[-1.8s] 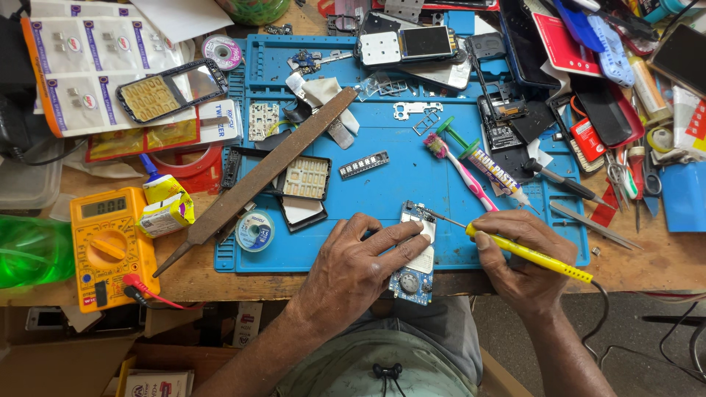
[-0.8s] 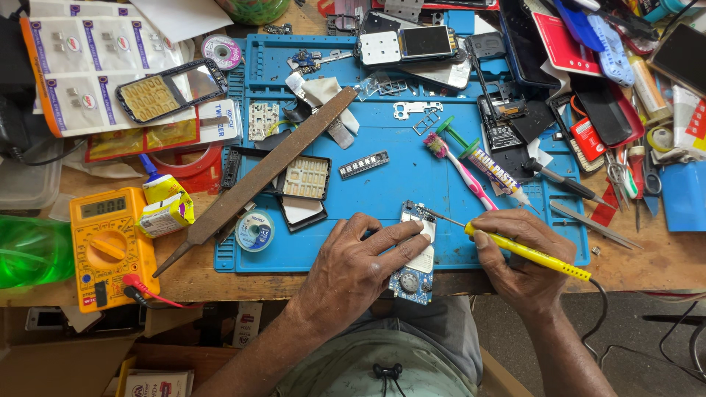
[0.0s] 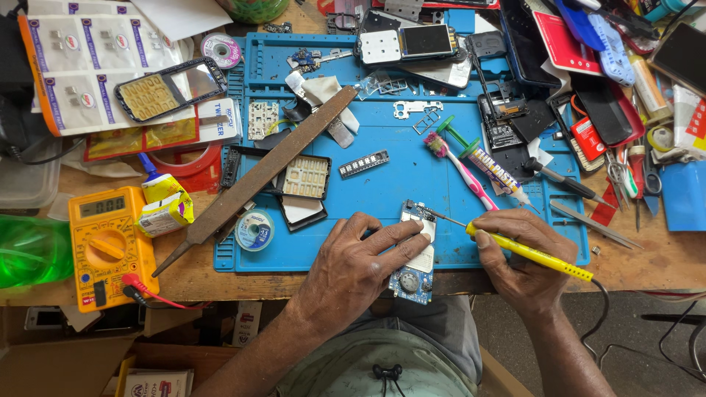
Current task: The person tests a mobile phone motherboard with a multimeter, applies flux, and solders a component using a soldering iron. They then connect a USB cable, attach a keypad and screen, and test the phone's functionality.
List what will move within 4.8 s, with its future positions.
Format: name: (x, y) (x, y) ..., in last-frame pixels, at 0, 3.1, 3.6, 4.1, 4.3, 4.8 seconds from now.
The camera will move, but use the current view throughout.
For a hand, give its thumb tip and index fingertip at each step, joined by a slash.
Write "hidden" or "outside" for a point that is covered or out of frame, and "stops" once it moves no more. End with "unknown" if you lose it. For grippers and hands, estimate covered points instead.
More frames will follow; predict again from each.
yellow soldering iron: (517, 249) outside hidden hidden hidden hidden
blue phone motherboard: (414, 253) hidden (372, 225) (380, 232) stops
pink and white toothbrush: (463, 170) (463, 170) (463, 170) (463, 170) (471, 176) (473, 243)
right hand: (480, 230)/(482, 224) outside unknown

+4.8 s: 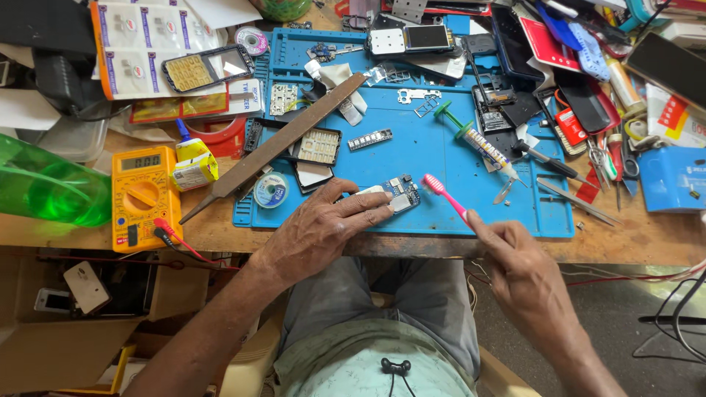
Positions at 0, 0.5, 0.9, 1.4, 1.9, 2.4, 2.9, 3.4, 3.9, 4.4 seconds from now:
blue phone motherboard: (378, 200) (374, 198) (372, 198) (374, 198) (384, 186) (420, 170) (422, 129) (427, 134) stops
pink and white toothbrush: (468, 217) (445, 208) (453, 214) (493, 200) (492, 177) (484, 200) stops
left hand: (354, 230)/(391, 206) (355, 234)/(391, 204) (357, 228)/(390, 201) (350, 227)/(393, 200) (355, 222)/(392, 196) (404, 145)/(403, 98) (414, 92)/(414, 80) (414, 89)/(415, 84) (413, 90)/(413, 88) (417, 88)/(414, 79)
right hand: (488, 258)/(468, 214) (466, 256)/(446, 213) (473, 257)/(453, 213) (515, 232)/(487, 193) (513, 206)/(500, 171) (440, 138)/(437, 117) (436, 87)/(424, 83) (442, 89)/(425, 91) (441, 90)/(425, 93) (439, 90)/(427, 87)

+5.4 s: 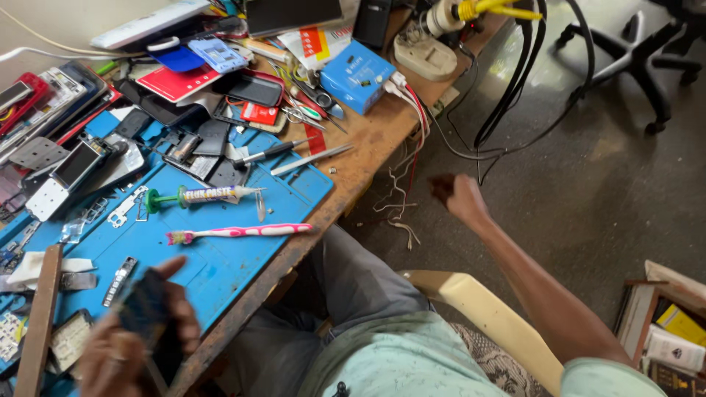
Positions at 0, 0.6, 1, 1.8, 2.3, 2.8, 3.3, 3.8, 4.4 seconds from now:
blue phone motherboard: (151, 322) (286, 327) (402, 311) (358, 346) (312, 325) (309, 320) (310, 321) (318, 320) (322, 309)
red USB cable: (415, 176) (458, 179) (453, 215) (438, 284) (440, 272) (363, 254) (374, 248) (375, 255) (415, 215)
left hand: (131, 324)/(170, 266) (285, 319)/(297, 288) (409, 327)/(407, 275) (371, 378)/(376, 326) (344, 331)/(316, 286) (339, 329)/(316, 288) (337, 332)/(318, 289) (339, 333)/(322, 289) (314, 321)/(326, 283)
right hand: (424, 184)/(421, 172) (458, 189)/(449, 196) (429, 203)/(418, 225) (612, 165)/(604, 165) (373, 286)/(355, 269) (361, 295)/(348, 282) (362, 296)/(348, 282) (364, 299)/(348, 288) (343, 302)/(324, 284)

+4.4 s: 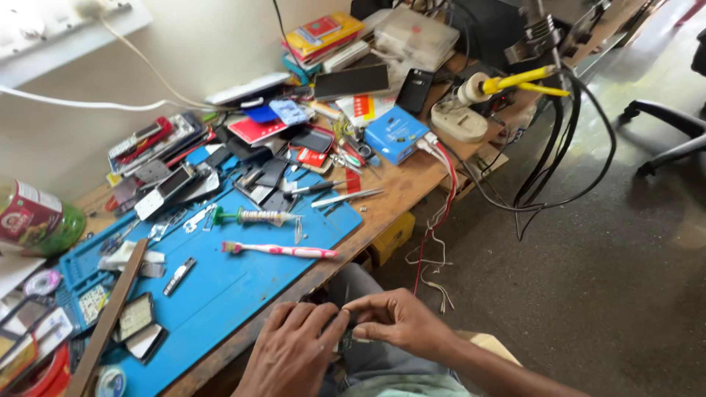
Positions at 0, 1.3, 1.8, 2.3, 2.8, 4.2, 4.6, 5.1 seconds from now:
blue phone motherboard: (336, 334) (326, 253) (329, 254) (331, 253) (315, 266) (168, 289) (191, 290) (200, 293)
red USB cable: (424, 248) (410, 255) (410, 251) (410, 248) (426, 256) (347, 320) (340, 322) (346, 298)
left hand: (327, 344)/(343, 309) (322, 276)/(324, 267) (324, 279)/(324, 268) (324, 280)/(323, 270) (321, 283)/(320, 274) (133, 313)/(163, 275) (181, 294)/(177, 280) (181, 302)/(193, 278)
right hand: (357, 331)/(343, 312) (358, 283)/(348, 271) (357, 285)/(349, 274) (357, 287)/(349, 278) (346, 291)/(338, 284) (324, 260)/(316, 244) (284, 257)/(274, 240) (245, 306)/(234, 289)

